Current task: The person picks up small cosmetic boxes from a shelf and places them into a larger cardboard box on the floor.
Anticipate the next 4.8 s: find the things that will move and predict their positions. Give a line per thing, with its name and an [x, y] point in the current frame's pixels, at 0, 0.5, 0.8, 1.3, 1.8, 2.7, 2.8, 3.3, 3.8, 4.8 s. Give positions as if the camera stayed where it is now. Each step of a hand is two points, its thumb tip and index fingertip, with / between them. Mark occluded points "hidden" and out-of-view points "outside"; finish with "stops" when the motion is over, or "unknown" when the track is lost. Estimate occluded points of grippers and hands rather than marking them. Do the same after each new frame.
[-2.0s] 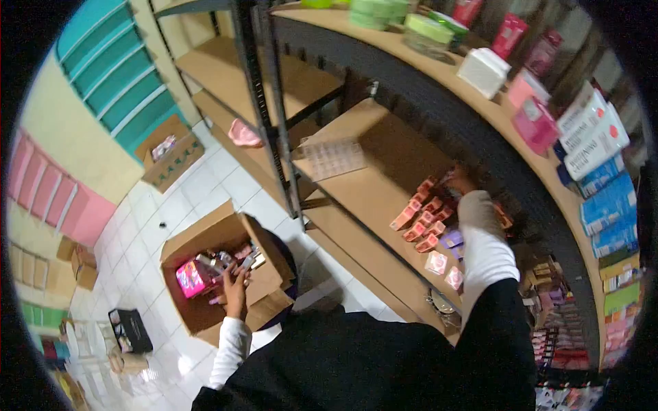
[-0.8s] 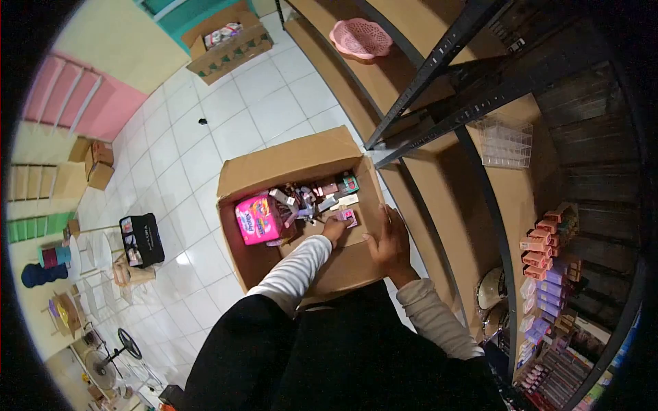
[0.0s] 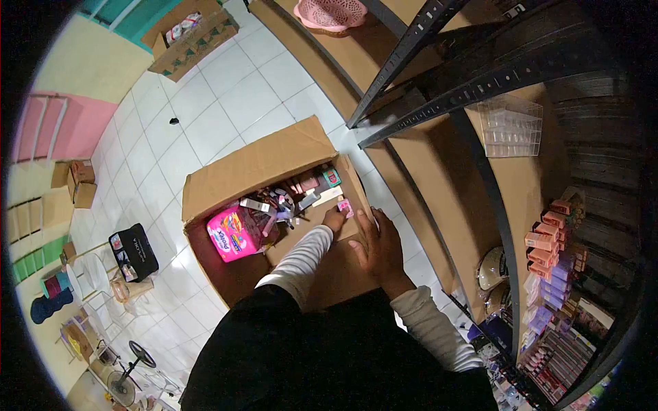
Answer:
small light blue cosmetic box: hidden hidden hidden hidden hidden [571, 290] [561, 296] [458, 286] [429, 291] hidden
small light blue cosmetic box: hidden hidden hidden hidden hidden hidden hidden hidden [536, 333] [328, 215]
left hand: [346, 208]/[345, 208] [344, 208]/[343, 203] [347, 214]/[348, 209] [325, 220]/[327, 213] [424, 266]/[419, 238] [562, 301]/[580, 270] [561, 301]/[567, 274] [465, 284]/[467, 264] [426, 292]/[429, 266] [335, 212]/[325, 209]
right hand: [355, 242]/[364, 211] [355, 241]/[363, 212] [355, 242]/[362, 215] [465, 272]/[486, 241] [584, 219]/[587, 215] [584, 286]/[585, 278] [577, 291]/[579, 280] [574, 205]/[575, 203] [541, 280]/[539, 269] [366, 229]/[377, 213]

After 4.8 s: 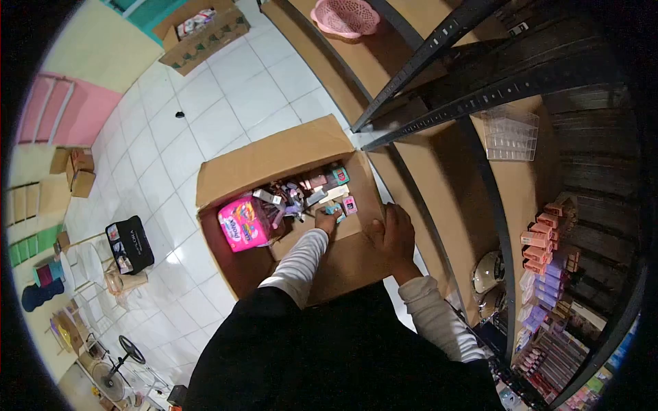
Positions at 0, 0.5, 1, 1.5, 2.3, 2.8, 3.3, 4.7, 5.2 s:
small lilac-pink cosmetic box: [350, 206] [350, 206] [350, 206] [350, 206] [359, 228] [357, 228] hidden hidden hidden
small light blue cosmetic box: [335, 212] [338, 208] [341, 211] [349, 231] stops
left hand: [342, 210]/[331, 207] [340, 205]/[334, 202] [338, 203]/[334, 205] [342, 211]/[335, 204] [354, 215]/[357, 212] [349, 226]/[353, 218] [344, 223]/[349, 225] [505, 275]/[510, 250] [542, 295]/[543, 277]
right hand: [377, 221]/[388, 207] [374, 221]/[383, 204] [372, 222]/[382, 206] [373, 221]/[384, 206] [374, 221]/[383, 206] [373, 222]/[382, 208] [385, 233]/[401, 212] [599, 228]/[601, 228] [558, 275]/[558, 266]

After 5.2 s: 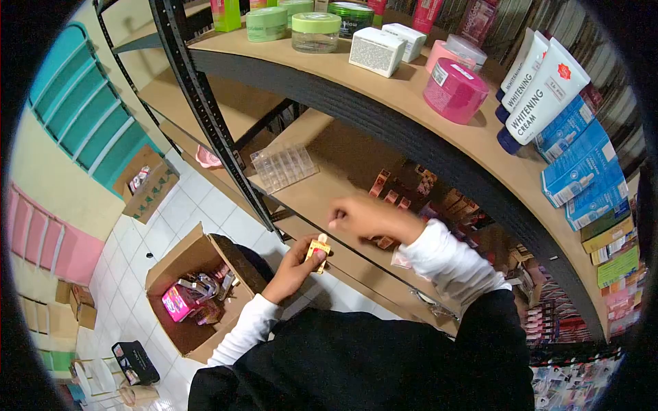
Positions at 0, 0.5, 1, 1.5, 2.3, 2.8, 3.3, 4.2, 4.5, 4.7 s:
small yellow cosmetic box: [318, 254] [268, 272] [265, 273] [251, 266] hidden hidden hidden hidden hidden hidden
small yellow cosmetic box: hidden hidden [417, 157] [254, 262] [225, 289] [246, 284] [249, 278] stops
left hand: [323, 252]/[324, 238] [271, 269]/[271, 260] [259, 269]/[263, 260] [237, 262]/[253, 253] [221, 285]/[225, 286] [243, 282]/[241, 282] [251, 278]/[243, 280] [248, 278]/[254, 279] [247, 278]/[252, 276] [251, 283]/[255, 282]
right hand: [334, 224]/[336, 218] [435, 178]/[439, 177] [436, 166]/[439, 164] [254, 243]/[255, 239] [227, 270]/[232, 261] stops

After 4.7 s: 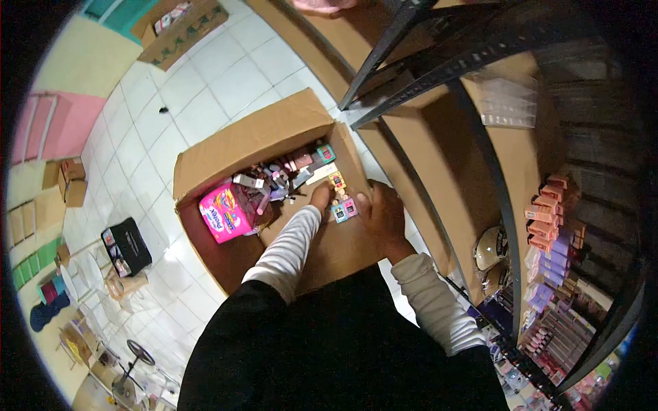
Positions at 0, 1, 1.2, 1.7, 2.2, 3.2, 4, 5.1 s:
small pink cosmetic box: hidden hidden hidden [593, 238] [535, 276] [505, 263] hidden hidden
small pink cosmetic box: hidden hidden hidden hidden hidden [561, 260] [310, 221] [325, 188]
left hand: [330, 185]/[337, 186] [414, 224]/[414, 205] [481, 255]/[481, 237] [540, 288]/[553, 260] [538, 279]/[543, 259] [506, 263]/[504, 245] [318, 231]/[291, 196] [327, 189]/[319, 184]
right hand: [359, 198]/[368, 186] [587, 212]/[586, 210] [577, 197]/[576, 196] [600, 240]/[597, 235] [573, 224]/[570, 217] [579, 260]/[577, 252] [369, 193]/[378, 172] [357, 188]/[370, 176]

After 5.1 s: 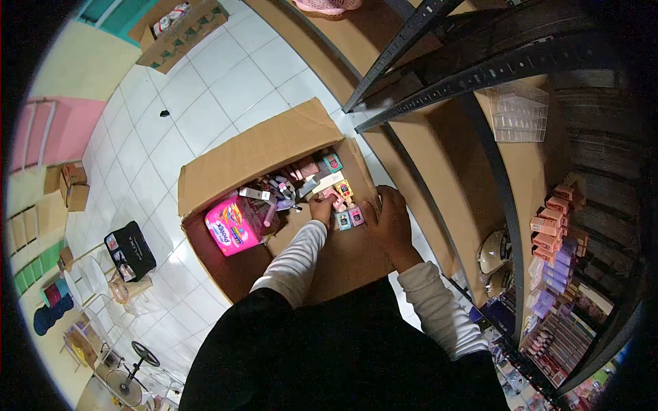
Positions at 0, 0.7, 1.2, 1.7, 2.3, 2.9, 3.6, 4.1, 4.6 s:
small orange cosmetic box: hidden hidden hidden hidden hidden hidden [530, 289] [487, 297] [476, 297]
left hand: [333, 197]/[325, 191] [330, 197]/[327, 191] [331, 202]/[332, 196] [338, 217]/[344, 221] [353, 235]/[358, 217] [450, 282]/[448, 265] [533, 296]/[533, 275] [493, 296]/[487, 288] [482, 294]/[477, 289]
right hand: [366, 204]/[379, 191] [366, 205]/[379, 190] [363, 204]/[378, 191] [371, 212]/[388, 193] [593, 234]/[593, 229] [584, 201]/[585, 199] [576, 263]/[573, 254] [579, 185]/[580, 185] [585, 191]/[585, 190]

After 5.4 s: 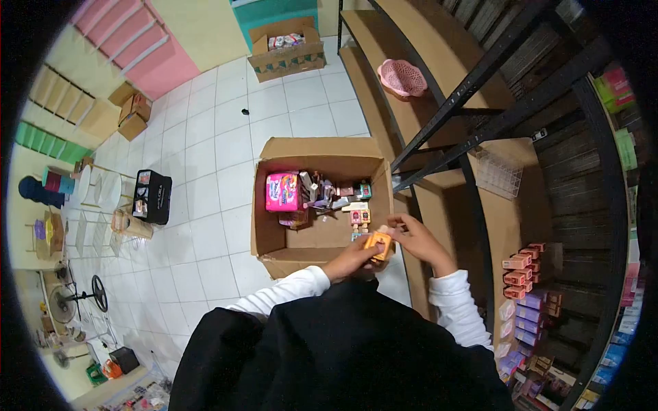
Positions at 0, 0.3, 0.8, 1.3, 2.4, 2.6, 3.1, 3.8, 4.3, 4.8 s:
small orange cosmetic box: [372, 244] [347, 225] hidden hidden hidden hidden hidden hidden hidden hidden
small orange cosmetic box: [382, 244] [356, 230] [349, 228] [357, 208] [355, 191] stops
left hand: [382, 244]/[384, 243] [358, 229]/[355, 226] [335, 212]/[343, 202] [349, 204]/[354, 197] [340, 200]/[345, 190] [341, 199]/[344, 188] [343, 201]/[346, 189] [324, 244]/[327, 231] [381, 244]/[385, 230] [409, 289]/[417, 275]
right hand: [389, 231]/[391, 222] [355, 220]/[356, 215] [351, 219]/[352, 218] [356, 200]/[355, 202] [355, 189]/[357, 192] [355, 188]/[355, 192] [358, 194]/[357, 197] [410, 222]/[402, 215] [521, 323]/[526, 318] [539, 330]/[549, 324]

